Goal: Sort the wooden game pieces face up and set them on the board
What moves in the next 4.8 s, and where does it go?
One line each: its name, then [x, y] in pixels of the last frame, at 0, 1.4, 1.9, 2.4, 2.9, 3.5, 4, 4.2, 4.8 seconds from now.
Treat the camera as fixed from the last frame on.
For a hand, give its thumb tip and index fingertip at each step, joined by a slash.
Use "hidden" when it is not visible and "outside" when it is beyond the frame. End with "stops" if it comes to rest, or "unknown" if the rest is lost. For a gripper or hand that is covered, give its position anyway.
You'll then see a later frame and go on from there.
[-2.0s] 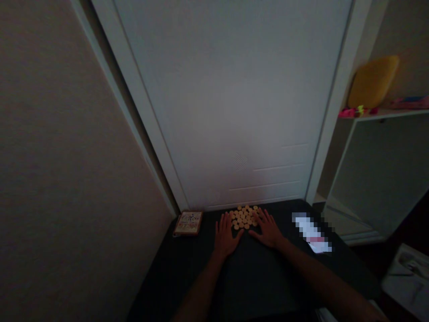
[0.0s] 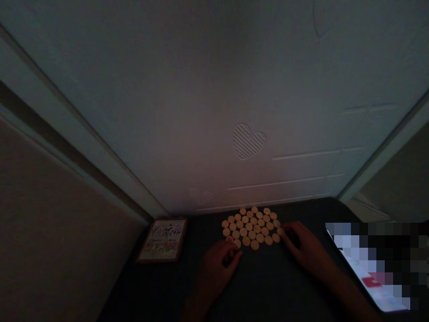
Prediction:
round wooden game piece: [229, 241] [229, 241] [229, 244] [240, 263] [259, 267] [291, 261] [293, 257] stops
left hand: [238, 254]/[238, 253] [232, 251]/[236, 244] [229, 252]/[231, 246] [239, 269]/[242, 267] [241, 257]/[244, 249] [238, 254]/[241, 249] [255, 268]/[260, 262] stops
right hand: [284, 238]/[282, 231] [280, 239]/[280, 235] [265, 262]/[255, 254] [264, 264]/[258, 259] [265, 276]/[260, 273] [296, 270]/[290, 258] [300, 267]/[293, 255] stops

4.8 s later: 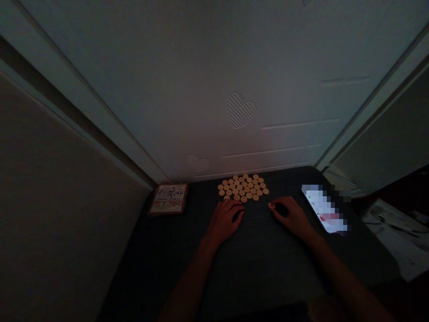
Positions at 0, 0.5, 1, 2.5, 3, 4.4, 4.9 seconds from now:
round wooden game piece: hidden hidden hidden [245, 186] [266, 203] [274, 216] [276, 215]
left hand: [242, 213]/[246, 210] [241, 213]/[244, 210] [243, 196]/[245, 194] [249, 190]/[248, 183] [265, 207]/[270, 203] [271, 222]/[275, 219] [272, 219]/[278, 217]
right hand: [274, 210]/[273, 204] [274, 209]/[272, 203] [275, 208]/[273, 202] [278, 205]/[275, 203] [278, 205]/[275, 203] [284, 207]/[276, 204] [283, 208]/[276, 204]

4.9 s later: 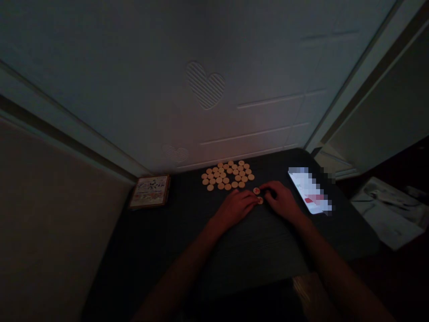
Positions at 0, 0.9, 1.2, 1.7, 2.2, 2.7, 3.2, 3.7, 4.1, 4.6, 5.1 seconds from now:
round wooden game piece: [220, 186] [220, 186] [220, 186] [220, 186] [220, 189] [222, 208] [242, 222] [241, 212] [241, 206] [261, 212] [264, 209]
left hand: [255, 205]/[262, 203] [242, 191]/[247, 188] [227, 186]/[231, 184] [215, 185]/[217, 182] [221, 193]/[224, 189] [224, 212]/[227, 208] [242, 225]/[245, 215] [237, 211]/[241, 206] [241, 207]/[241, 203] [263, 213]/[263, 211] [262, 210]/[262, 209]

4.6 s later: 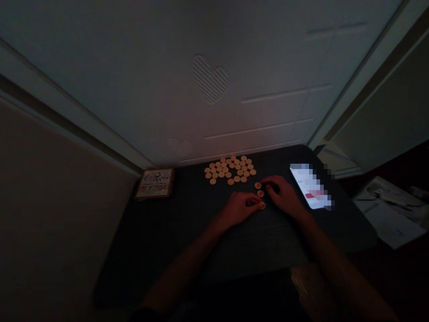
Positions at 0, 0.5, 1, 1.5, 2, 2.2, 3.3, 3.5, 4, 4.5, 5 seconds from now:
round wooden game piece: [231, 182] [231, 182] [231, 182] [232, 191] [237, 200] [239, 199] [247, 198] [260, 215] [266, 214] stops
left hand: [264, 206]/[263, 204] [263, 204]/[263, 203] [236, 188]/[236, 183] [233, 197]/[234, 195] [237, 206]/[239, 200] [240, 203]/[242, 198] [248, 204]/[249, 194] [261, 222]/[263, 213] [267, 221]/[268, 216] stops

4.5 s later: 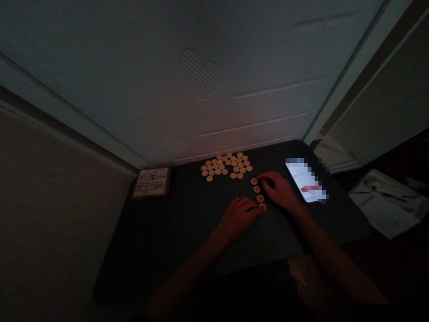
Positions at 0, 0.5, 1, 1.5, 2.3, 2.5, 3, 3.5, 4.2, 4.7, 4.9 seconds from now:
round wooden game piece: [225, 172] [225, 172] [225, 172] [224, 176] [232, 198] [236, 206] [249, 213] [248, 205] [247, 194] [247, 188] [247, 187]
left hand: [260, 213]/[265, 210] [260, 215]/[265, 211] [237, 194]/[237, 183] [233, 195]/[231, 178] [232, 210]/[236, 204] [235, 213]/[240, 209] [247, 221]/[253, 216] [247, 208]/[252, 206] [249, 198]/[251, 194] [250, 191]/[252, 188] [249, 190]/[250, 186]

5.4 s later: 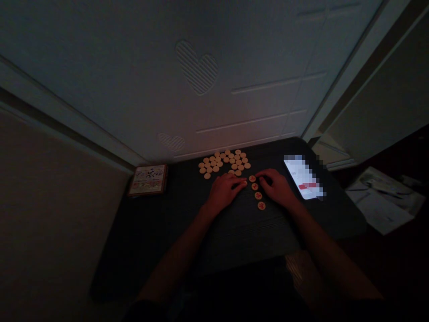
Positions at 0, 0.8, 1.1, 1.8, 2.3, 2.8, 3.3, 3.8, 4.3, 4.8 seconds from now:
round wooden game piece: [231, 173] [231, 173] [231, 173] [231, 173] [231, 173] [230, 178] [238, 198] [247, 210] [255, 215] [266, 220]
left hand: [246, 185]/[247, 181] [245, 183]/[245, 180] [245, 182]/[243, 180] [237, 185]/[240, 181] [230, 184]/[234, 173] [230, 189]/[233, 178] [238, 204]/[242, 200] [246, 215]/[250, 212] [253, 220]/[256, 216] [265, 224]/[268, 222]

